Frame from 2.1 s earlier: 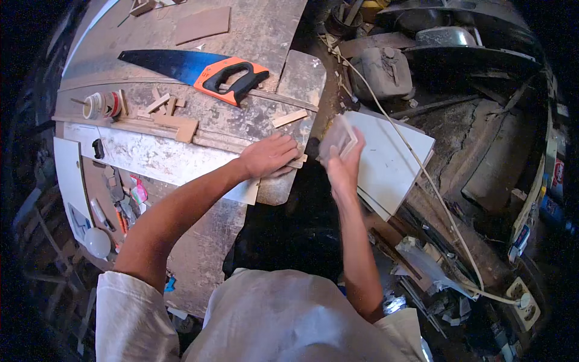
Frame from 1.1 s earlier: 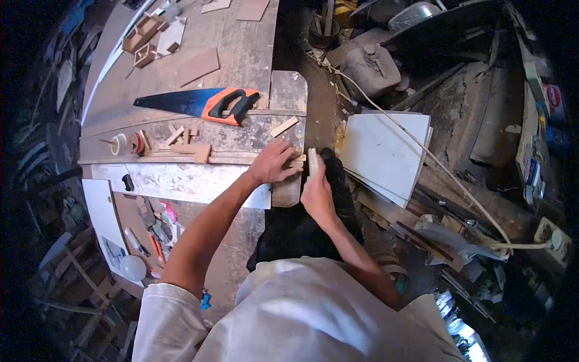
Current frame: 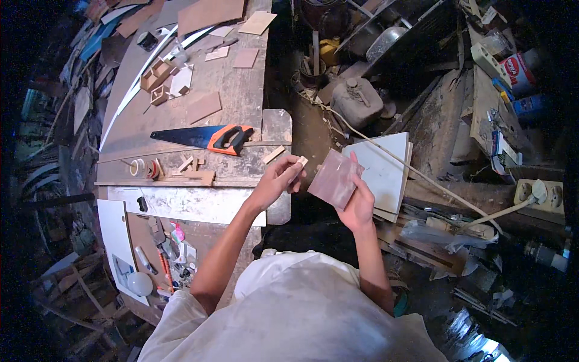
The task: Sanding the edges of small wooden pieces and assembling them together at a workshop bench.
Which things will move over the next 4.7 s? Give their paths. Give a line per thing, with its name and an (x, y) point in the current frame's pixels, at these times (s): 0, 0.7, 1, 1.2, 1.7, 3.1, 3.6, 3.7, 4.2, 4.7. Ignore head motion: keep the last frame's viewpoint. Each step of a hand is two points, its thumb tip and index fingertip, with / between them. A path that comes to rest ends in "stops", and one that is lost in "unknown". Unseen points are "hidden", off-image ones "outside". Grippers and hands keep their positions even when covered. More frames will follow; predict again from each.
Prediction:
square plywood sanding block: (335, 179) (308, 175) (301, 174) (305, 174) (299, 166) hidden (235, 183) (250, 184) (274, 207) (279, 213)
small light wooden strips: (298, 166) (293, 177) (292, 182) (294, 180) (290, 173) hidden hidden (243, 192) (254, 213) (258, 205)
left hand: (300, 163)/(305, 165) (295, 181)/(298, 180) (291, 185)/(295, 185) (292, 182)/(295, 186) (289, 181)/(293, 182) (239, 178)/(246, 187) (235, 191)/(247, 198) (243, 197)/(254, 206) (257, 217)/(268, 215) (260, 211)/(270, 211)
right hand: (356, 173)/(348, 154) (311, 169)/(310, 139) (307, 173)/(308, 139) (312, 169)/(310, 139) (303, 154)/(305, 125) (236, 166)/(238, 157) (232, 184)/(233, 158) (245, 184)/(242, 157) (272, 192)/(269, 157) (276, 197)/(271, 164)

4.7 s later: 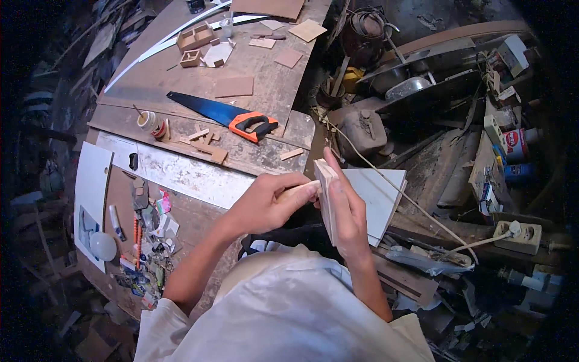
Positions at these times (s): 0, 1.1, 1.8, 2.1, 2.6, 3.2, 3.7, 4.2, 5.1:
square plywood sanding block: (326, 199) (325, 191) (317, 188) (319, 189) (315, 188) (313, 189) (309, 186) (307, 188) (313, 192)
small light wooden strips: (308, 186) (308, 183) (298, 180) (296, 173) (291, 175) (290, 174) stops
left hand: (313, 192)/(314, 196) (312, 188)/(314, 193) (303, 183)/(307, 188) (301, 181)/(302, 187) (297, 180)/(298, 186) (294, 176)/(298, 185) (290, 174)/(293, 180) (289, 178)/(290, 186) (294, 186)/(298, 192)
right hand: (331, 183)/(328, 154) (327, 175)/(325, 150) (321, 175)/(318, 145) (324, 177)/(322, 142) (315, 173)/(312, 141) (315, 167)/(313, 142) (313, 173)/(309, 146) (311, 178)/(309, 144) (314, 180)/(310, 151)

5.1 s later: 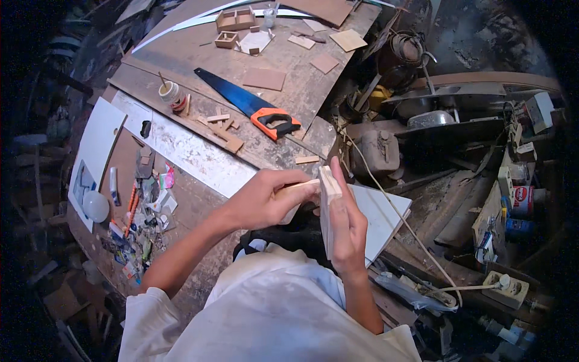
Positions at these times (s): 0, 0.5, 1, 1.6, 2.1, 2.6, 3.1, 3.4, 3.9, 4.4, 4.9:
square plywood sanding block: (327, 208) (322, 202) (324, 185) (382, 215) (373, 222) (359, 219) (341, 222) (344, 226) (330, 220) (330, 216) (334, 205)
small light wooden strips: (307, 184) (308, 190) (313, 192) (303, 199) (309, 203) (311, 206) (305, 214) (314, 220) (309, 218) (308, 217) (309, 204)
left hand: (312, 199)/(312, 205) (311, 196)/(311, 201) (313, 197)/(311, 207) (298, 191)/(308, 210) (304, 195)/(313, 215) (306, 198)/(317, 214) (311, 215)/(317, 207) (314, 231)/(319, 213) (308, 226)/(315, 208) (307, 225)/(315, 208) (310, 213)/(318, 198)
right hand: (332, 197)/(332, 166) (326, 188)/(329, 158) (327, 179)/(331, 159) (397, 199)/(395, 180) (393, 206)/(386, 186) (368, 206)/(371, 182) (332, 235)/(352, 190) (325, 256)/(361, 193) (315, 250)/(344, 187) (316, 242)/(343, 184) (318, 226)/(346, 172)

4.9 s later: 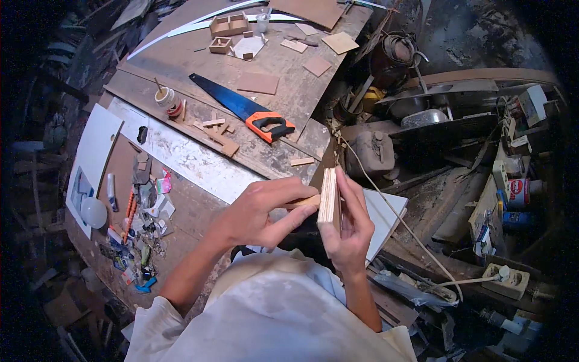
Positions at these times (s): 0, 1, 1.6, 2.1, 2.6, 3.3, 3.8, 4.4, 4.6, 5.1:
square plywood sanding block: (330, 203) (345, 215) (330, 219) (317, 206) (320, 209) (323, 182) (324, 180) (280, 231) (315, 199) (300, 199)
small light wooden strips: (306, 202) (298, 186) (296, 198) (300, 208) (292, 202) (291, 214) (282, 212) (282, 196) (273, 213) (272, 215)
left hand: (307, 210)/(315, 195) (299, 190)/(307, 185) (292, 190)/(293, 182) (297, 202)/(298, 193) (289, 195)/(290, 187) (290, 207)/(294, 197) (279, 204)/(282, 197) (271, 200)/(278, 192) (269, 203)/(273, 197) (269, 206)/(278, 201)
right hand: (315, 223)/(341, 170) (367, 197)/(348, 179) (349, 203)/(332, 184) (313, 208)/(335, 172) (301, 229)/(342, 185) (304, 204)/(346, 154) (303, 206)/(346, 154) (277, 253)/(292, 202) (293, 223)/(324, 174) (289, 219)/(313, 170)

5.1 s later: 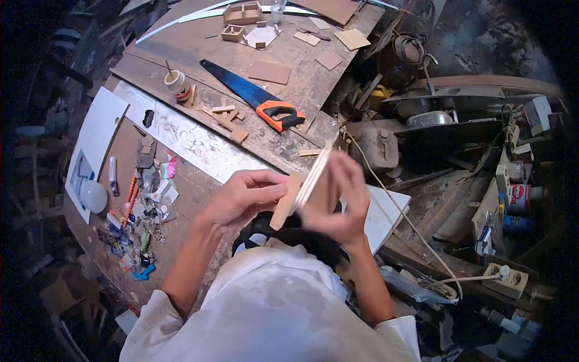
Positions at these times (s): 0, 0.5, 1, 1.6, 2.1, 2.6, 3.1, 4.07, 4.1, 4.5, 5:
square plywood sanding block: (317, 186) (340, 180) (303, 199) (315, 187) (329, 185) (324, 179) (345, 191) (325, 192) (324, 193) (318, 194) (340, 187)
small light wooden strips: (286, 201) (287, 187) (293, 179) (291, 199) (288, 198) (295, 208) (300, 187) (303, 187) (303, 187) (308, 188) (324, 197)
left hand: (285, 191)/(293, 187) (280, 181)/(290, 173) (288, 182)/(293, 159) (287, 196)/(297, 175) (289, 195)/(293, 180) (293, 206)/(300, 193) (300, 195)/(304, 181) (303, 182)/(309, 167) (303, 182)/(309, 167) (309, 189)/(311, 177) (324, 194)/(324, 181)
right hand: (304, 206)/(332, 157) (327, 188)/(353, 151) (290, 222)/(316, 174) (300, 210)/(323, 164) (315, 209)/(341, 158) (313, 196)/(331, 151) (340, 184)/(349, 161) (319, 199)/(343, 160) (318, 199)/(342, 160) (319, 192)/(335, 158) (337, 179)/(358, 154)

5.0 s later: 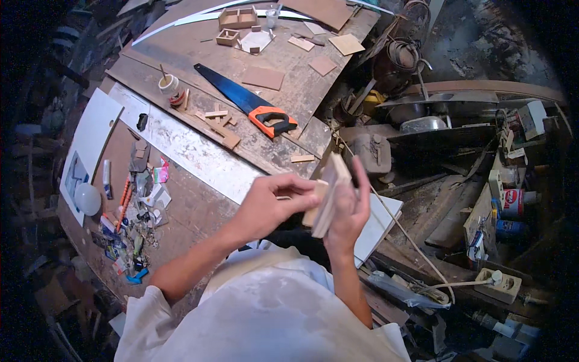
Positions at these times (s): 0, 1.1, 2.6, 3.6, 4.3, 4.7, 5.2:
square plywood sanding block: (330, 195) (333, 196) (327, 213) (338, 210) (356, 190) (344, 207) (331, 212)
small light wooden strips: (314, 205) (315, 204) (334, 178) (328, 194) (322, 197) (318, 191) (308, 191)
left hand: (313, 202)/(314, 189) (317, 197)/(318, 183) (337, 179)/(331, 144) (331, 190)/(339, 179) (324, 192)/(332, 181) (318, 185)/(326, 165) (309, 189)/(316, 166)
right hand: (327, 187)/(348, 161) (339, 185)/(362, 163) (341, 195)/(365, 177) (316, 230)/(347, 192) (335, 207)/(369, 171) (365, 198)/(356, 174) (329, 207)/(326, 197)

